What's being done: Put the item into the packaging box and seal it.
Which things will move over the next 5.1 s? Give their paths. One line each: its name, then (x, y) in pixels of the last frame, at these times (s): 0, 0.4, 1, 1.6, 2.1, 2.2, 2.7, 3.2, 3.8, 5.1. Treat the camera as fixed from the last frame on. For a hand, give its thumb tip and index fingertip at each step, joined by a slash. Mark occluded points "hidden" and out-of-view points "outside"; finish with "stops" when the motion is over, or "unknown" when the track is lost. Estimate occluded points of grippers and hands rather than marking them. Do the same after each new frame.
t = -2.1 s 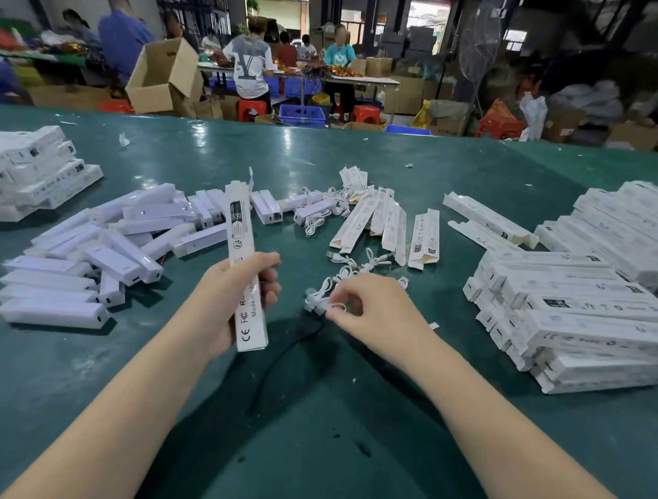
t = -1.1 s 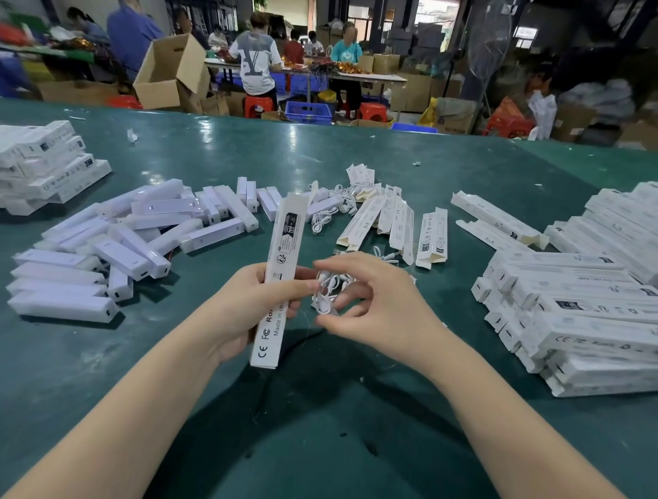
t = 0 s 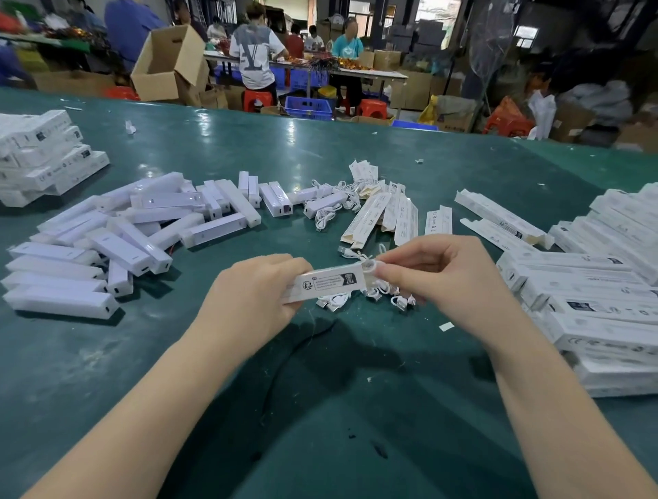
white printed packaging box: (303, 287) (309, 293) (312, 267) (316, 271) (320, 275) (322, 275) (322, 272) (321, 268) (326, 272) (507, 230)
left hand: (301, 287)/(313, 276) (311, 296)/(321, 287) (311, 286)/(303, 287) (302, 284)/(298, 287) (304, 287)/(311, 281) (308, 287)/(314, 281) (316, 287)/(310, 289) (304, 282)/(307, 276) (312, 285)/(319, 281) (340, 301)/(331, 227)
right hand: (372, 271)/(373, 262) (365, 277)/(363, 277) (353, 266)/(338, 227) (357, 247)/(353, 214) (361, 251)/(352, 233) (369, 249)/(357, 233) (362, 249)/(352, 221) (361, 251)/(358, 212) (366, 242)/(352, 218) (443, 218)/(437, 217)

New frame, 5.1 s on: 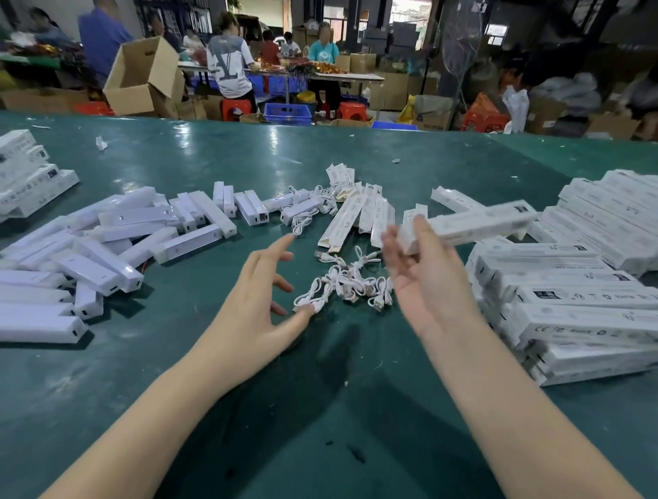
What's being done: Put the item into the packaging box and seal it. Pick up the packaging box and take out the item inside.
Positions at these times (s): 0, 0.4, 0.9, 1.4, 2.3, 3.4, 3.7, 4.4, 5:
white printed packaging box: (468, 225) (521, 239) (530, 246) stops
white printed packaging box: (414, 216) (414, 216) (414, 216) (413, 220) (229, 259) (227, 264) (213, 256) (185, 270) (179, 263)
left hand: (311, 306)/(297, 233) (308, 316)/(326, 290) (310, 314)/(323, 307) (302, 311)/(317, 317) (243, 241)/(243, 246) (240, 240)/(239, 249) (234, 236)/(237, 247) (237, 246)/(226, 256) (236, 240)/(226, 248)
right hand: (408, 217)/(404, 217) (467, 231)/(451, 226) (380, 247)/(361, 233) (410, 245)/(407, 254) (369, 260)/(350, 257) (380, 272)/(370, 270) (322, 249)/(313, 248) (253, 311)/(272, 297) (256, 314)/(274, 315)

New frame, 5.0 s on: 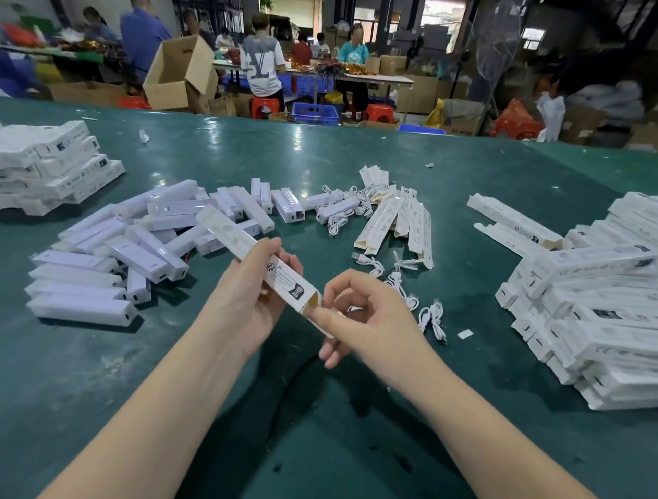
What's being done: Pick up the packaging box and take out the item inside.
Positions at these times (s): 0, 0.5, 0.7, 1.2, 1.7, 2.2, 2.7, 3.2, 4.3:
white printed packaging box: (259, 259) (260, 263) (261, 263) (280, 265) (183, 242) (241, 272) (272, 273) (308, 256) (302, 273)
white LED light bar: hidden hidden hidden hidden hidden hidden hidden (324, 282) (412, 250)
white LED light bar: (81, 310) (81, 310) (81, 310) (81, 310) (53, 307) (126, 304) (178, 286) (185, 293) (185, 293)
left hand: (285, 238)/(274, 245) (284, 236)/(272, 247) (284, 236)/(274, 246) (306, 242)/(299, 250) (181, 263)/(175, 247) (240, 287)/(220, 268) (263, 279)/(257, 275) (312, 278)/(305, 272) (314, 279)/(295, 275)
right hand: (305, 312)/(325, 315) (317, 295)/(331, 298) (319, 297)/(332, 302) (303, 324)/(331, 298) (313, 313)/(312, 299) (314, 314)/(310, 296) (316, 317)/(309, 307) (335, 282)/(341, 263) (427, 235)/(433, 232)

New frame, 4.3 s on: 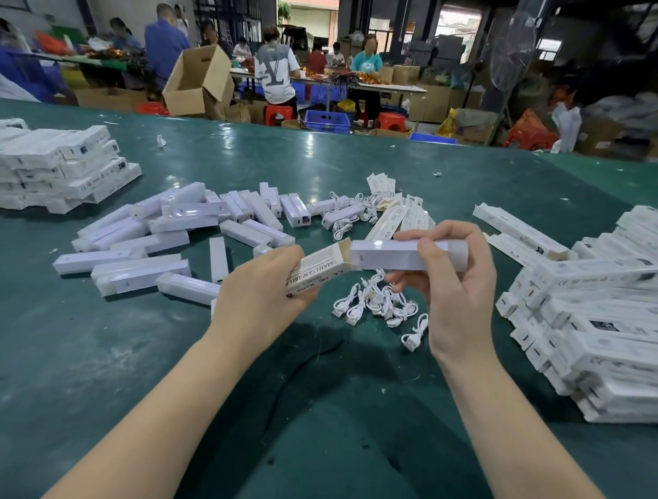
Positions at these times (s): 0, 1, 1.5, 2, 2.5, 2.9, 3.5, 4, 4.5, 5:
white printed packaging box: (303, 275) (319, 275) (303, 260) (288, 263) (294, 288) (291, 291) (289, 293) (301, 276) (300, 286) (306, 286)
white LED light bar: (407, 255) (366, 256) hidden hidden hidden hidden hidden hidden hidden hidden
coiled white USB cable: (345, 302) (345, 302) (345, 302) (363, 302) (335, 267) (328, 299) (330, 287) (380, 249) (364, 270) hidden
left hand: (315, 281)/(297, 276) (321, 284)/(309, 275) (308, 268)/(300, 277) (308, 259)/(303, 272) (343, 276)/(341, 268) (331, 290)/(334, 288) (338, 279)/(336, 281) (303, 284)/(304, 275) (304, 295)/(309, 282) (307, 297)/(312, 282)
right hand: (422, 242)/(428, 239) (384, 252)/(386, 243) (369, 292)/(348, 261) (350, 298)/(338, 295) (336, 298)/(329, 281) (334, 313)/(324, 270) (339, 289)/(333, 273) (377, 251)/(387, 229) (356, 275)/(366, 269) (358, 267)/(355, 271)

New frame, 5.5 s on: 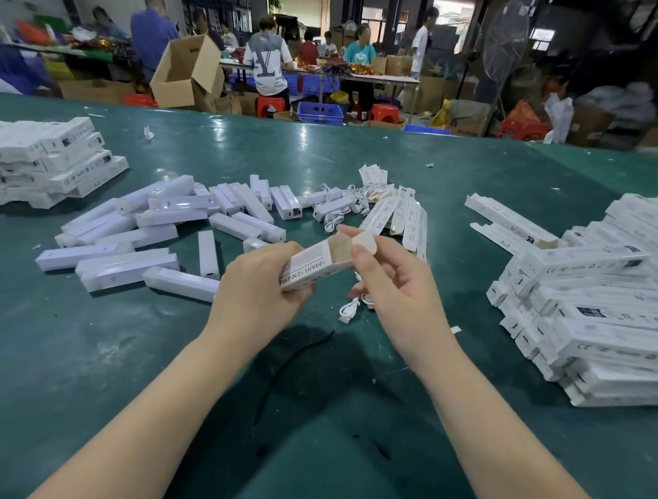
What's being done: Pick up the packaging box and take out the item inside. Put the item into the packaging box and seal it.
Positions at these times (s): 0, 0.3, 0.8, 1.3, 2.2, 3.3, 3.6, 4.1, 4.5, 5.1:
white printed packaging box: (300, 269) (300, 269) (293, 267) (296, 267) (297, 268) (556, 258) (572, 271) (596, 290) stops
white printed packaging box: (422, 236) (422, 236) (422, 236) (422, 236) (422, 236) (422, 236) (422, 236) (422, 236) (419, 231) (315, 222)
left hand: (304, 280)/(302, 279) (302, 280)/(303, 278) (295, 275)/(292, 268) (299, 272)/(295, 266) (294, 279)/(295, 270) (351, 296)/(337, 227) (348, 294)/(341, 231) (323, 284)/(342, 273) (319, 283)/(332, 285) (300, 225)/(321, 229)
right hand: (354, 248)/(337, 229) (350, 257)/(342, 235) (326, 274)/(315, 235) (343, 263)/(336, 216) (327, 264)/(325, 229) (468, 214)/(469, 222) (469, 240)/(488, 239) (435, 245)/(411, 238) (414, 257)/(419, 270) (356, 257)/(358, 245)

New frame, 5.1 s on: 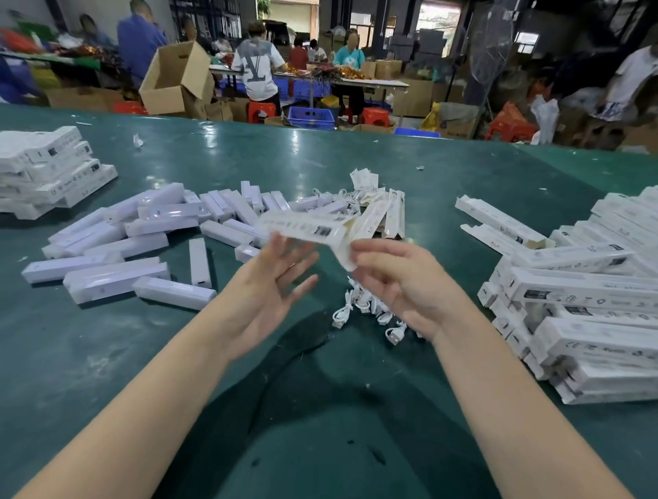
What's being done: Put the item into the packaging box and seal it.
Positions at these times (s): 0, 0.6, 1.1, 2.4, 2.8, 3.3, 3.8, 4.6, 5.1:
white printed packaging box: (306, 228) (221, 267) (220, 267) (226, 262) (238, 262) (250, 264) (258, 262) (209, 276) (211, 219)
white LED light bar: (175, 293) (175, 293) (175, 293) (175, 293) (175, 293) (175, 293) (175, 293) (206, 302) (271, 250)
left hand: (291, 232)/(313, 235) (241, 230)/(232, 254) (243, 239)/(226, 262) (252, 240)/(242, 258) (260, 233)/(252, 255) (275, 238)/(269, 258) (286, 240)/(272, 262) (201, 306)/(199, 304) (262, 224)/(255, 227)
right hand: (349, 262)/(349, 250) (260, 338)/(279, 322) (260, 315)/(264, 323) (259, 329)/(268, 302) (259, 341)/(273, 315) (250, 338)/(287, 324) (241, 332)/(291, 294) (283, 288)/(290, 283) (282, 289)/(282, 271)

